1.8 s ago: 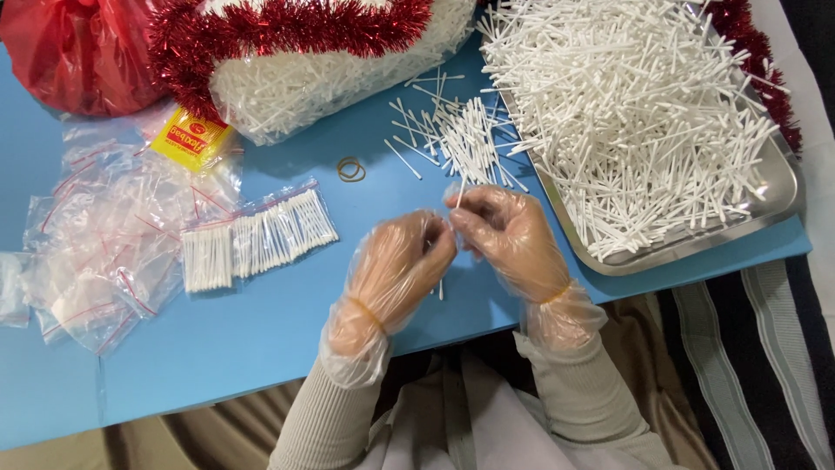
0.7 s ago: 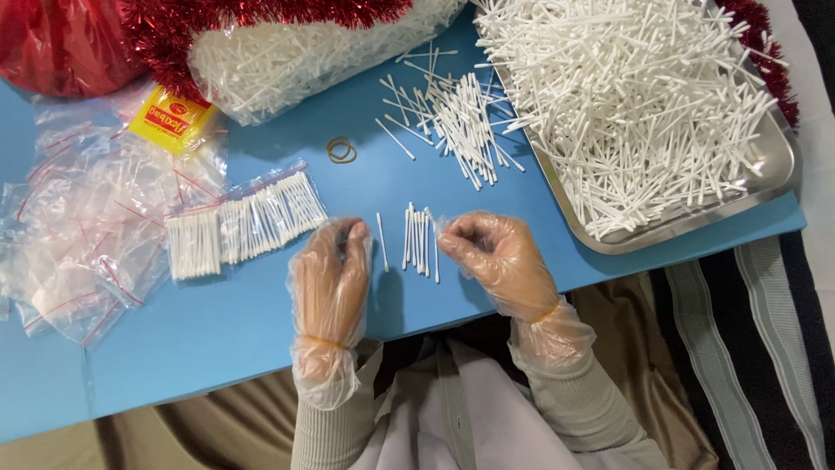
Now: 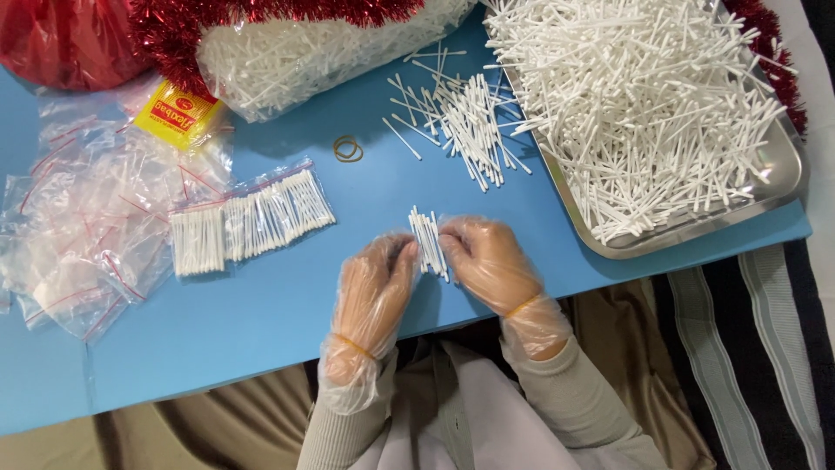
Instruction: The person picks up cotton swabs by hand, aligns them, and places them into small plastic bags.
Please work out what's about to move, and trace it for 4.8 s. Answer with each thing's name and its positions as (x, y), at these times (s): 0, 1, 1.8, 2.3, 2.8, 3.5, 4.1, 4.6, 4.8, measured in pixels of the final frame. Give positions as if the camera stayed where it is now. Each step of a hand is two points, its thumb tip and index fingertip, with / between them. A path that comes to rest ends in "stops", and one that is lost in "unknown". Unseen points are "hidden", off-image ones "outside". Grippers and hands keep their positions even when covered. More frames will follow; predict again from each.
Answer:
aligned bunch of cotton swabs: (428, 243) (438, 259) (438, 259) (425, 229) (433, 244) stops
white cotton swab: hidden hidden hidden (458, 174) (458, 174) (424, 209) hidden hidden hidden
left hand: (420, 244)/(418, 242) (464, 169)/(456, 151) (464, 161)/(463, 160) (425, 239)/(421, 252) (417, 245)/(399, 282) (440, 224)/(440, 234) (418, 246)/(398, 279) (465, 171)/(440, 182) (462, 156)/(447, 168)
right hand: (444, 235)/(437, 234) (486, 167)/(488, 157) (488, 182)/(487, 187) (434, 253)/(438, 255) (463, 197)/(471, 197) (444, 246)/(446, 250) (471, 198)/(476, 196) (476, 169)/(486, 167) (479, 170)/(488, 177)

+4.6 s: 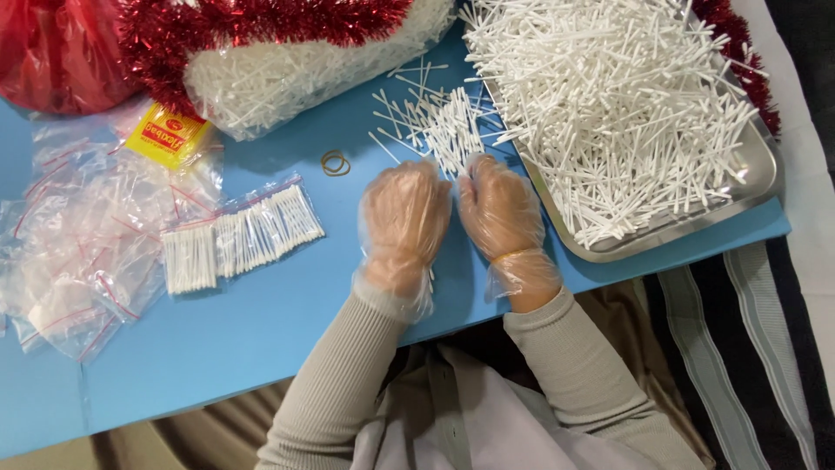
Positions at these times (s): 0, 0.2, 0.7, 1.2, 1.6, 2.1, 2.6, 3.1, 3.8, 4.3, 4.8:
white cotton swab: hidden hidden hidden (486, 211) (365, 247) (372, 248) hidden hidden hidden hidden hidden
white cotton swab: hidden hidden hidden hidden hidden hidden hidden hidden (452, 206) (444, 239) hidden
left hand: (452, 183)/(428, 194) (449, 168)/(435, 180) (454, 166)/(449, 141) (457, 217)/(461, 219) (427, 258)/(427, 254) (379, 267)/(375, 265) (400, 225)/(400, 246) (448, 174)/(435, 184) (437, 200)/(454, 170) (438, 251)/(441, 257) (393, 260)/(388, 272)
right hand: (463, 180)/(473, 178) (466, 181)/(475, 187) (466, 182)/(467, 184) (474, 214)/(481, 222) (438, 244)/(434, 243) (426, 242)/(432, 251) (459, 206)/(457, 214) (463, 179)/(477, 186) (462, 219)/(455, 230) (441, 244)/(443, 243) (440, 220)/(443, 219)

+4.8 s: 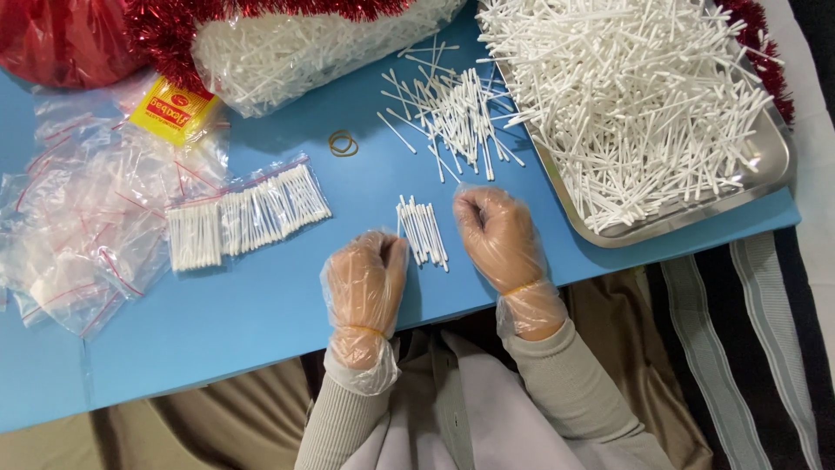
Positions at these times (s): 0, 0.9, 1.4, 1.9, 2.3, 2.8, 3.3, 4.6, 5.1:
white cotton swab: hidden hidden (447, 231) (379, 229) hidden hidden hidden hidden hidden
white cotton swab: hidden (449, 161) (449, 161) (449, 161) (449, 161) (408, 210) (390, 228) hidden hidden
left hand: (401, 242)/(396, 255) (410, 236)/(390, 264) (435, 225)/(437, 226) (392, 244)/(379, 244) (414, 231)/(406, 242) (424, 231)/(428, 228) (399, 246)/(392, 270) (393, 125)/(388, 130) (389, 155)/(394, 160)
right hand: (450, 203)/(453, 202) (445, 182)/(454, 187) (462, 229)/(462, 241) (467, 185)/(472, 190) (459, 190)/(471, 200) (422, 243)/(424, 261) (449, 221)/(444, 233) (408, 155)/(411, 158) (429, 162)/(431, 162)

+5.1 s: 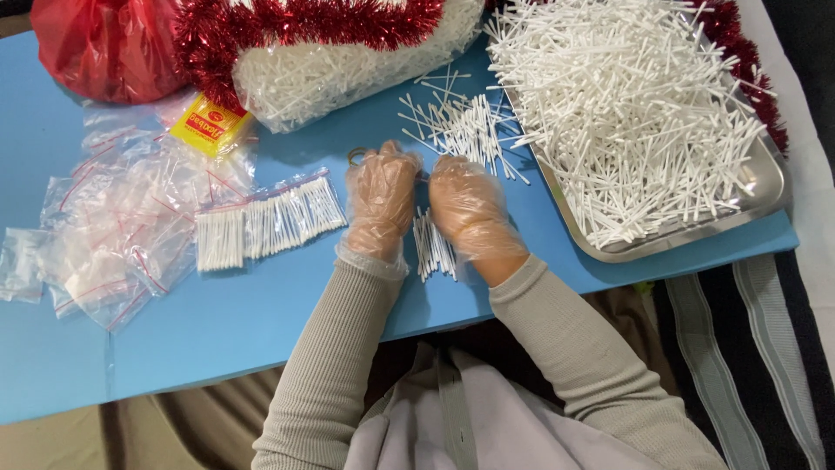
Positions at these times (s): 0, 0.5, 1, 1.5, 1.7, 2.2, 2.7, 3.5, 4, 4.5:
left hand: (408, 174)/(413, 178) (452, 209)/(458, 220) (446, 267)/(442, 274) (474, 218)/(468, 221) (481, 195)/(477, 188) (472, 197)/(469, 189) (487, 226)/(491, 234) (426, 238)/(413, 239) (465, 222)/(456, 219) (495, 247)/(496, 246)
right hand: (446, 181)/(447, 181) (450, 205)/(442, 196) (438, 244)/(442, 243) (503, 208)/(506, 210) (489, 195)/(502, 202) (502, 211)/(501, 223) (500, 234)/(501, 229) (500, 203)/(508, 205) (503, 207)/(511, 218) (509, 250)/(507, 252)

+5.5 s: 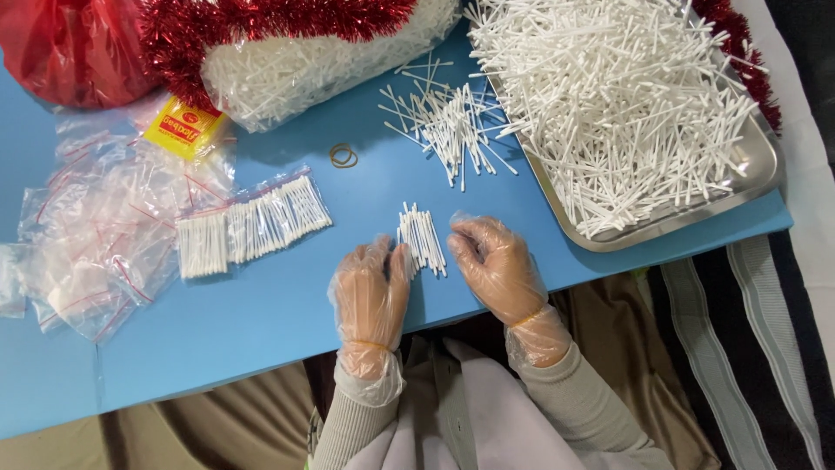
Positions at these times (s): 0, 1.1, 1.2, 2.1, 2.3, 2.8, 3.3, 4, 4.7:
aligned bunch of cotton swabs: (421, 240) (386, 346) stops
empty clear zip bag: hidden hidden hidden (307, 199) (309, 201) (288, 288) (385, 345) (375, 361) (399, 343)
zip bag filled with swabs: (202, 244) (202, 244) (202, 244) (202, 244) (368, 178) (189, 340) stops
left hand: (405, 248)/(390, 243) (307, 254)/(283, 239) (305, 247)/(276, 231) (294, 228)/(292, 222) (300, 228)/(301, 226) (295, 311)/(299, 311) (372, 384)/(390, 397) (421, 422)/(352, 326) (413, 379)/(386, 327)
right hand: (447, 238)/(451, 230) (322, 269)/(319, 255) (323, 255)/(320, 225) (324, 222)/(322, 203) (326, 242)/(329, 212) (368, 297)/(361, 250) (379, 379)/(361, 318) (357, 396)/(357, 330) (383, 375)/(398, 309)

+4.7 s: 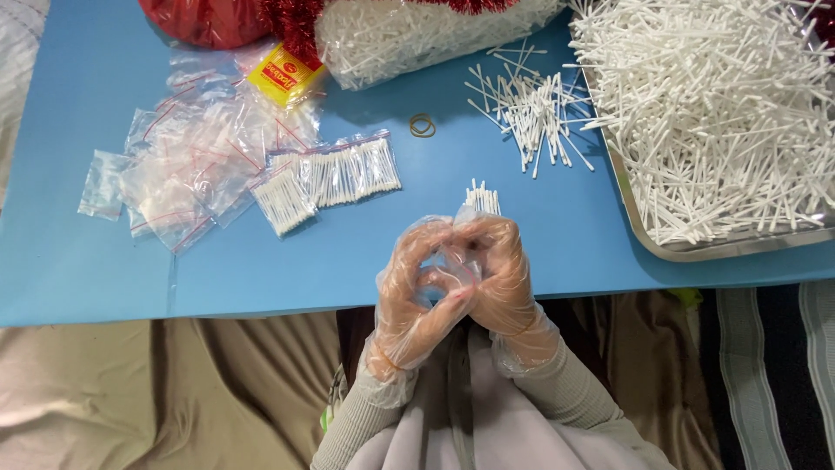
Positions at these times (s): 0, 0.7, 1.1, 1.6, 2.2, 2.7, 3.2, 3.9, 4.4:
empty clear zip bag: (457, 261) (446, 262) (446, 260) (445, 260) (453, 257) (448, 241) (448, 252) (436, 259) (432, 250)
left hand: (469, 288)/(451, 237) (456, 263)/(450, 257) (445, 255)/(447, 249) (435, 250)/(434, 250) (431, 244)/(425, 261) (394, 249)/(411, 224) (419, 239)/(426, 256) (459, 266)/(448, 248) (453, 238)/(433, 218)
right hand: (434, 290)/(456, 239) (443, 264)/(454, 265) (455, 258)/(455, 259) (448, 274)/(456, 268) (461, 285)/(463, 260) (470, 275)/(462, 262) (466, 270)/(464, 263) (428, 291)/(427, 274) (514, 223)/(512, 225)

